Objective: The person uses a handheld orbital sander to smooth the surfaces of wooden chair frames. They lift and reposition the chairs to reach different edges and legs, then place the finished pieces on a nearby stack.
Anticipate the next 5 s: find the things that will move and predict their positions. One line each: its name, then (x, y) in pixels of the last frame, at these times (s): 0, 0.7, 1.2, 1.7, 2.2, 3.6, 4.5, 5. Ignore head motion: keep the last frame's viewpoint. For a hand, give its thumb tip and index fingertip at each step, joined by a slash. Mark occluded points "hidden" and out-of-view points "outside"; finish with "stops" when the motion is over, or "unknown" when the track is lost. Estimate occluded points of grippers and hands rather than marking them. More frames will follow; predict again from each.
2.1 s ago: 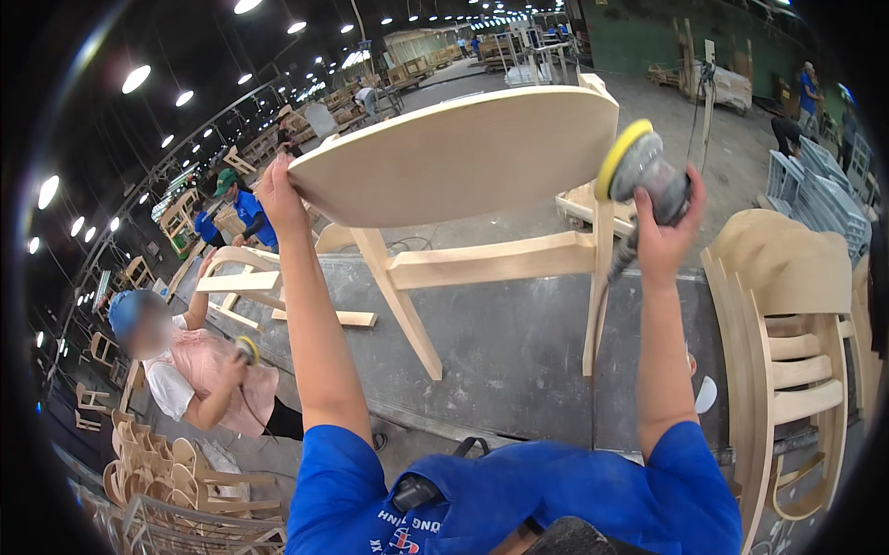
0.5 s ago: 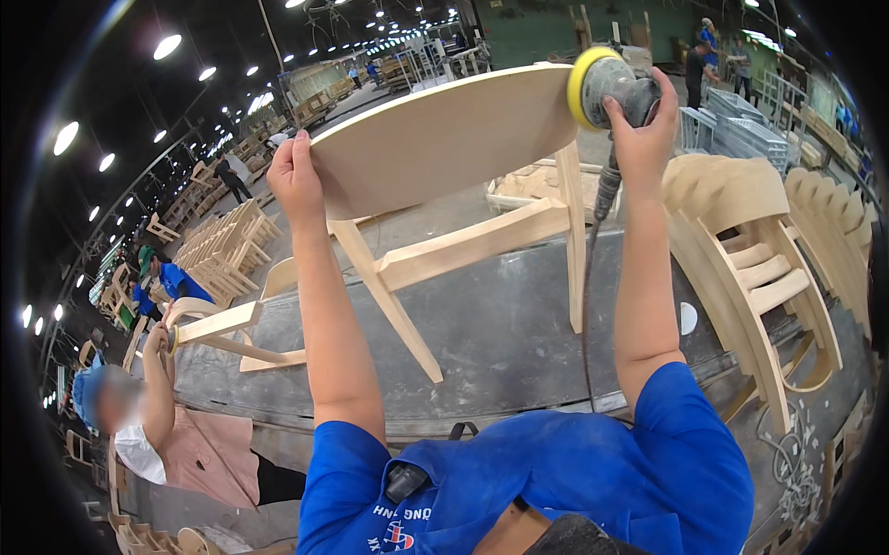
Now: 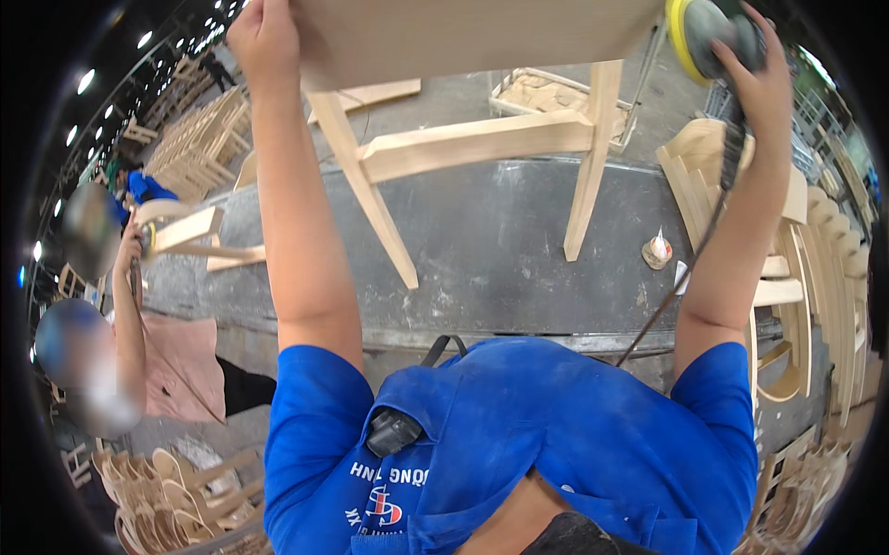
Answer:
orbital sander with yellow pad: (711, 37) (602, 297) (575, 183) (451, 163) (551, 147) (501, 145) (456, 178) (411, 170)
wooden chair back frame: (475, 142) (475, 136) (475, 142) (445, 144) (402, 152) (401, 159) stops
left hand: outside outside outside outside/(309, 2) outside outside outside outside
right hand: (714, 40)/(742, 11) (605, 304)/(610, 275) (572, 203)/(590, 174) (460, 195)/(443, 161) (543, 159)/(569, 136) (497, 164)/(513, 134) (467, 204)/(459, 171) (429, 191)/(395, 178)

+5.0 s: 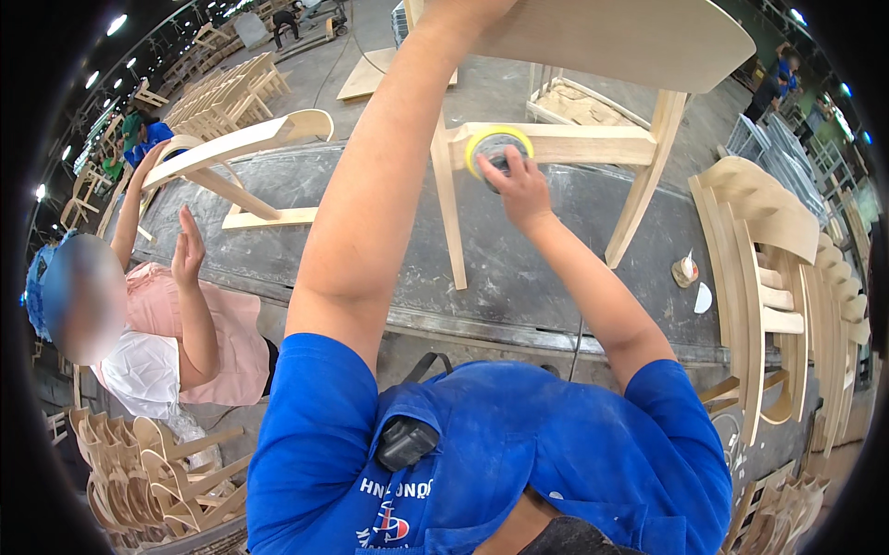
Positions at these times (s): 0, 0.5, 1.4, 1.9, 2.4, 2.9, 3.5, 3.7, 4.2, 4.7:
orbital sander with yellow pad: (499, 155) (484, 150) (594, 164) (617, 152) (551, 188) (653, 242) (725, 87) (710, 80) (621, 28) (733, 69)
wooden chair back frame: (553, 143) (556, 142) (577, 138) (578, 142) (557, 141) (584, 141) (610, 140) (598, 142) (615, 138) (596, 139)
right hand: (510, 180)/(483, 160) (490, 179)/(459, 165) (582, 181)/(606, 156) (607, 165)/(637, 146) (562, 209)/(573, 172) (653, 253)/(672, 227) (721, 92)/(743, 84) (695, 90)/(735, 86) (608, 69)/(616, 29) (725, 72)/(760, 77)

